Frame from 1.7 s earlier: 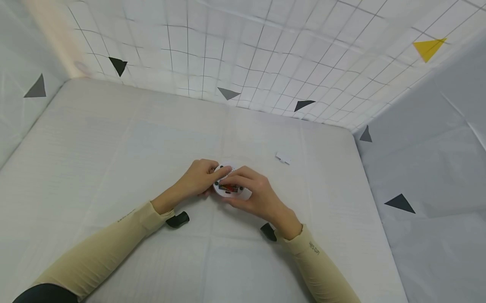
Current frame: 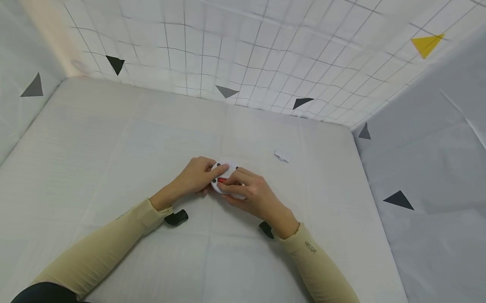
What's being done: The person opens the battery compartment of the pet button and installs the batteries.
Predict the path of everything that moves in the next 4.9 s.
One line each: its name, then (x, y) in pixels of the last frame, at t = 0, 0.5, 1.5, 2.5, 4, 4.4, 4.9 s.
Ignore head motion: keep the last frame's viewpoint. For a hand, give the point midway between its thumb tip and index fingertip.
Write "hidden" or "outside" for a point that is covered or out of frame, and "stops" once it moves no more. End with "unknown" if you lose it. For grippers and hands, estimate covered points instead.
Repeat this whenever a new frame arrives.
right hand: (227, 192) (226, 191) (238, 178) (263, 160) (290, 155) (291, 157) (290, 160)

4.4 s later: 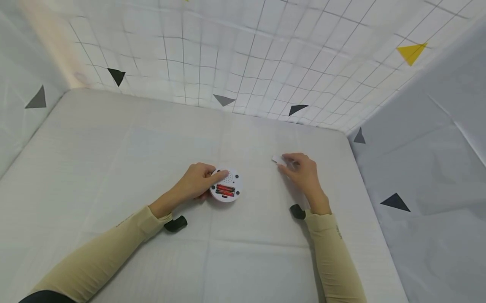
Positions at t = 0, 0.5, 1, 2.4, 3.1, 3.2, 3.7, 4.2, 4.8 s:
white battery cover: (279, 160) (277, 163) (277, 164) (256, 166) (241, 174) (238, 176) (234, 180) (227, 187) (224, 190)
right hand: (287, 161) (286, 164) (285, 165) (263, 166) (249, 176) (248, 178) (243, 182) (236, 190) (233, 193)

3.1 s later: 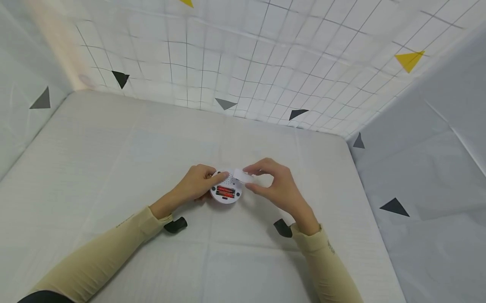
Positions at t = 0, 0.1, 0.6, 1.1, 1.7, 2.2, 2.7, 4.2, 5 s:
white battery cover: (242, 176) (240, 178) (236, 182) (229, 189) (226, 191) (226, 193) stops
right hand: (250, 179) (249, 180) (244, 184) (237, 192) (234, 195) (232, 196) (233, 196) (230, 189) (231, 186)

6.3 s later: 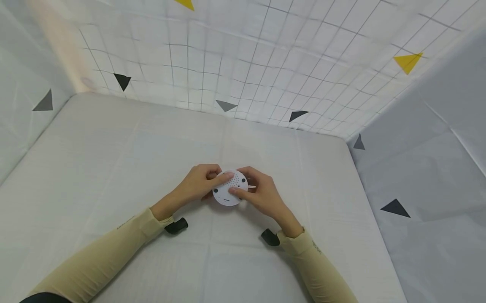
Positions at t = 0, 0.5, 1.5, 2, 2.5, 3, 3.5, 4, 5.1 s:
pink and white pet button: (229, 188) (231, 183) (230, 180) (230, 179) (231, 179) (232, 177) (231, 179) stops

